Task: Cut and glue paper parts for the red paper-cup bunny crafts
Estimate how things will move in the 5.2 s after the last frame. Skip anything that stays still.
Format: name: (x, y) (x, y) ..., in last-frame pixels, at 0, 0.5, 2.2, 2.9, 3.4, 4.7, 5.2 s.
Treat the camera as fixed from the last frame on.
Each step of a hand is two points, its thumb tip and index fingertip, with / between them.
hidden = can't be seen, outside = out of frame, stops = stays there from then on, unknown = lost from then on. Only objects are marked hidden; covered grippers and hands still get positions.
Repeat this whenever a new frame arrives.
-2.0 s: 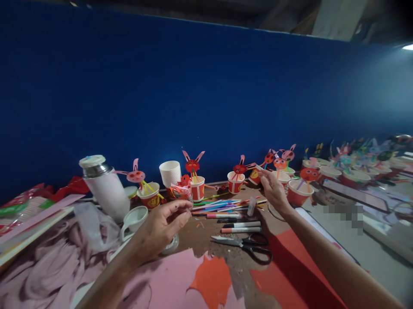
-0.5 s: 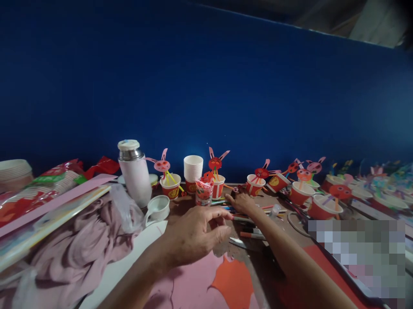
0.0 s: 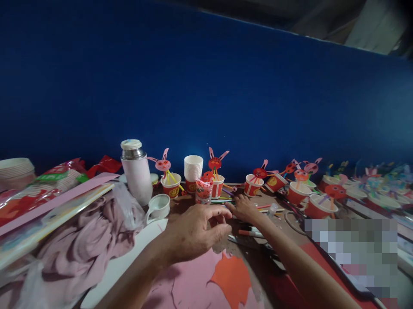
left hand: (230, 227)/(236, 222) (226, 218)/(228, 211) (216, 210)/(220, 203) (218, 212)/(222, 207) (253, 200)/(252, 196) (173, 282)/(180, 291) (176, 280)/(181, 293)
right hand: (226, 204)/(231, 200) (228, 206)/(233, 202) (229, 201)/(230, 202) (236, 212)/(234, 213) (249, 227)/(241, 220) unknown

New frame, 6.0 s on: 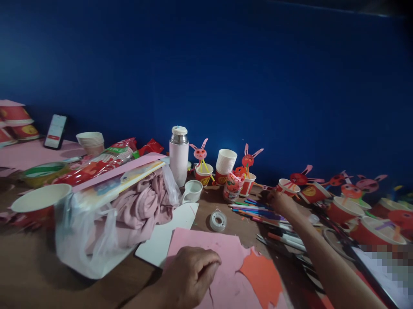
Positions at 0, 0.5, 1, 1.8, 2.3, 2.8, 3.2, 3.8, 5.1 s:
left hand: (214, 263)/(216, 277) (214, 263)/(214, 279) (213, 262)/(213, 278) (215, 262)/(217, 275) (218, 255)/(220, 263) (243, 246)/(246, 243) (255, 242)/(256, 254) (241, 166)/(240, 173) (234, 283)/(229, 260)
right hand: (267, 203)/(268, 199) (266, 200)/(266, 202) (274, 192)/(273, 194) (279, 219)/(284, 231) (288, 239)/(293, 255) (252, 235)/(255, 251) (260, 238)/(261, 256) (270, 248)/(265, 262) (306, 293)/(298, 290)

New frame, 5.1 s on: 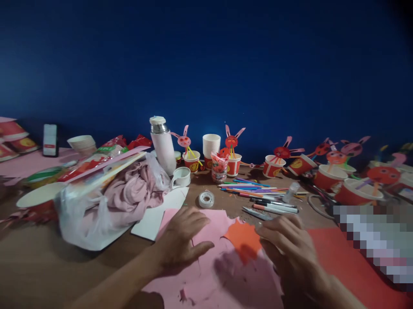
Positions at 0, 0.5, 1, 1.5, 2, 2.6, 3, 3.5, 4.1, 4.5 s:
orange paper scrap: (244, 239) (244, 239) (244, 239) (244, 239) (244, 239) (244, 239) (244, 239) (244, 239) (250, 231) (254, 214)
small cut pink paper sheet: (221, 253) (221, 253) (221, 253) (215, 242) (204, 244) (193, 243) (217, 248) stops
left hand: (214, 243)/(212, 227) (212, 251)/(211, 234) (208, 234)/(211, 231) (198, 228)/(196, 229) (197, 218)/(205, 212) (186, 217)/(200, 209) (209, 240)/(221, 226) (219, 255)/(223, 230) (221, 256)/(226, 235) (225, 293)/(230, 254)

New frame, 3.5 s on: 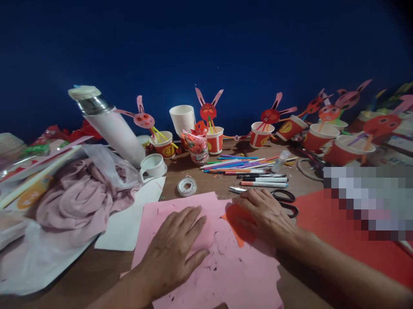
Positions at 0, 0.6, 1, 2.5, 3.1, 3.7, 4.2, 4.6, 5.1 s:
orange paper scrap: (237, 221) (235, 220) (239, 197) (249, 189) stops
small cut pink paper sheet: (203, 245) (203, 245) (203, 245) (200, 246) (196, 255) (196, 252) (214, 239) (227, 238) (222, 235)
left hand: (204, 248)/(206, 220) (205, 252)/(209, 227) (211, 292)/(216, 246) (184, 264)/(195, 257) (178, 227)/(186, 221) (172, 221)/(177, 212) (188, 230)/(191, 218) (186, 242)/(193, 222) outside/(218, 268)
right hand: (236, 217)/(233, 204) (246, 209)/(237, 206) (251, 196)/(242, 192) (234, 251)/(232, 242) (232, 253)/(220, 223) (239, 233)/(236, 233) (245, 210)/(237, 185) (257, 208)/(242, 189) (242, 227)/(236, 224)

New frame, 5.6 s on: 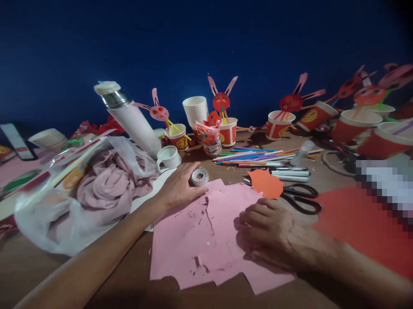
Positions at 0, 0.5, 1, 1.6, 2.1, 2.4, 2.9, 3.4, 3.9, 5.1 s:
clear tape roll: (199, 177) (225, 234) (234, 236) (234, 235) (233, 235) (234, 234) (231, 236) (231, 234) (226, 235) (229, 237)
left hand: (205, 186)/(201, 162) (222, 252)/(229, 210) (231, 251)/(241, 215) (234, 251)/(242, 215) (231, 249)/(238, 216) (232, 250)/(238, 217) (237, 252)/(241, 219) (183, 207)/(194, 200) (231, 272)/(237, 246) (219, 250)/(232, 248)
right hand: (249, 250)/(245, 245) (259, 209)/(253, 206) (256, 211)/(249, 207) (261, 211)/(255, 210) (258, 209)/(250, 208) (258, 210)/(249, 208) (254, 249)/(241, 242) (245, 250)/(234, 248) (247, 245)/(237, 247) (251, 222)/(243, 220)

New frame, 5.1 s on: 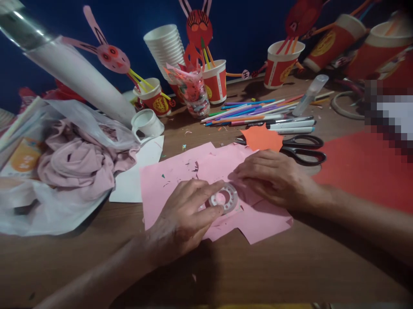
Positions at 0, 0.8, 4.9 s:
black marker pen: (286, 120) (286, 120) (255, 159)
left hand: (212, 211)/(226, 208) (156, 179)/(174, 167) (222, 208)/(213, 179)
right hand: (246, 180)/(236, 180) (248, 206)/(233, 204) (288, 150)/(281, 163)

